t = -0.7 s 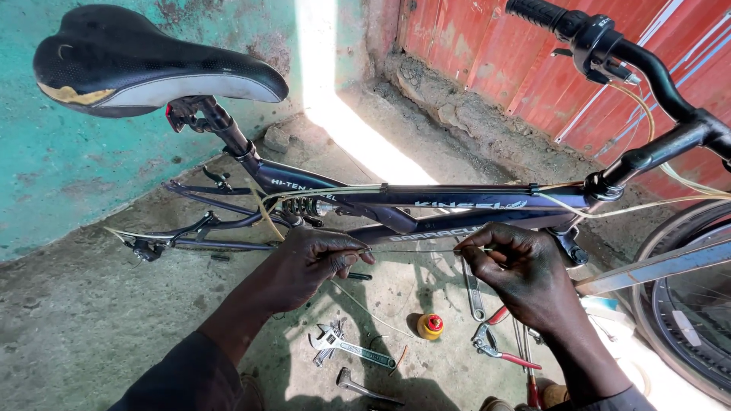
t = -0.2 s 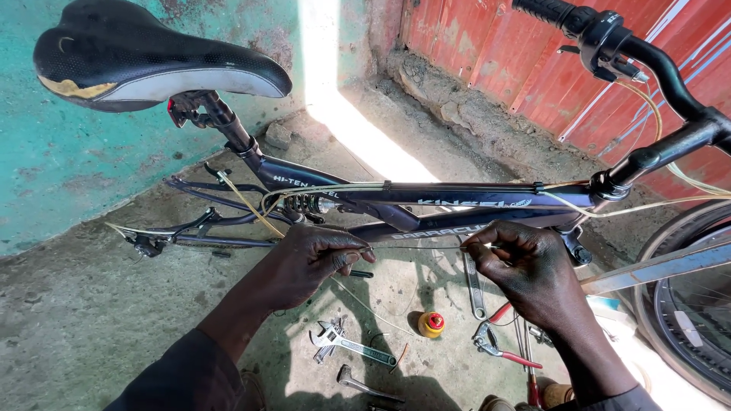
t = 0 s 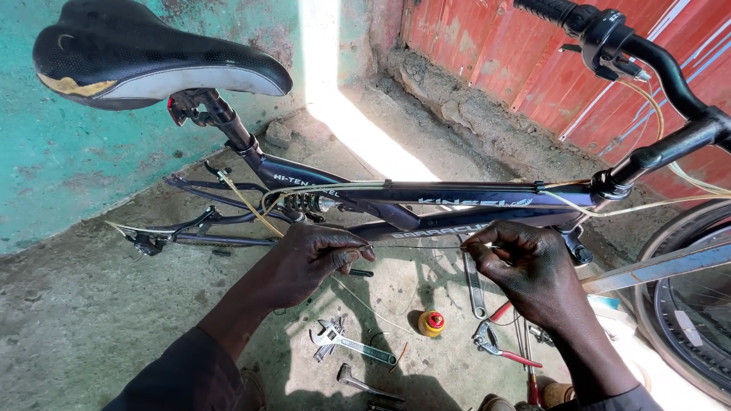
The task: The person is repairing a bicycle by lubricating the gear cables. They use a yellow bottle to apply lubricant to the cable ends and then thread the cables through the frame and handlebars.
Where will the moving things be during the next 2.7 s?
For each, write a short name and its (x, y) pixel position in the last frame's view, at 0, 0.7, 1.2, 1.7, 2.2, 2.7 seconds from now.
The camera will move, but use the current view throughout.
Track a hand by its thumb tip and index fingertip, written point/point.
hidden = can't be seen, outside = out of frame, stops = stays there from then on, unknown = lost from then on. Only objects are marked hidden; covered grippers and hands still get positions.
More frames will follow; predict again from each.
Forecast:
thin steel gear cable: (420, 248) (407, 249) (407, 258) (405, 262) (404, 254) (404, 264)
yellowish cable housing: (266, 223) (252, 244) (275, 266) (291, 269) (302, 260) hidden
left hand: (351, 253)/(369, 248) (356, 254)/(372, 242) (352, 267)/(378, 248) (378, 258)/(386, 257) (382, 251)/(394, 255) (388, 261)/(399, 274)
right hand: (471, 253)/(464, 251) (442, 261)/(435, 265) (433, 269)/(434, 273) (430, 268)/(422, 271) (426, 266)/(422, 265) (418, 265)/(421, 272)

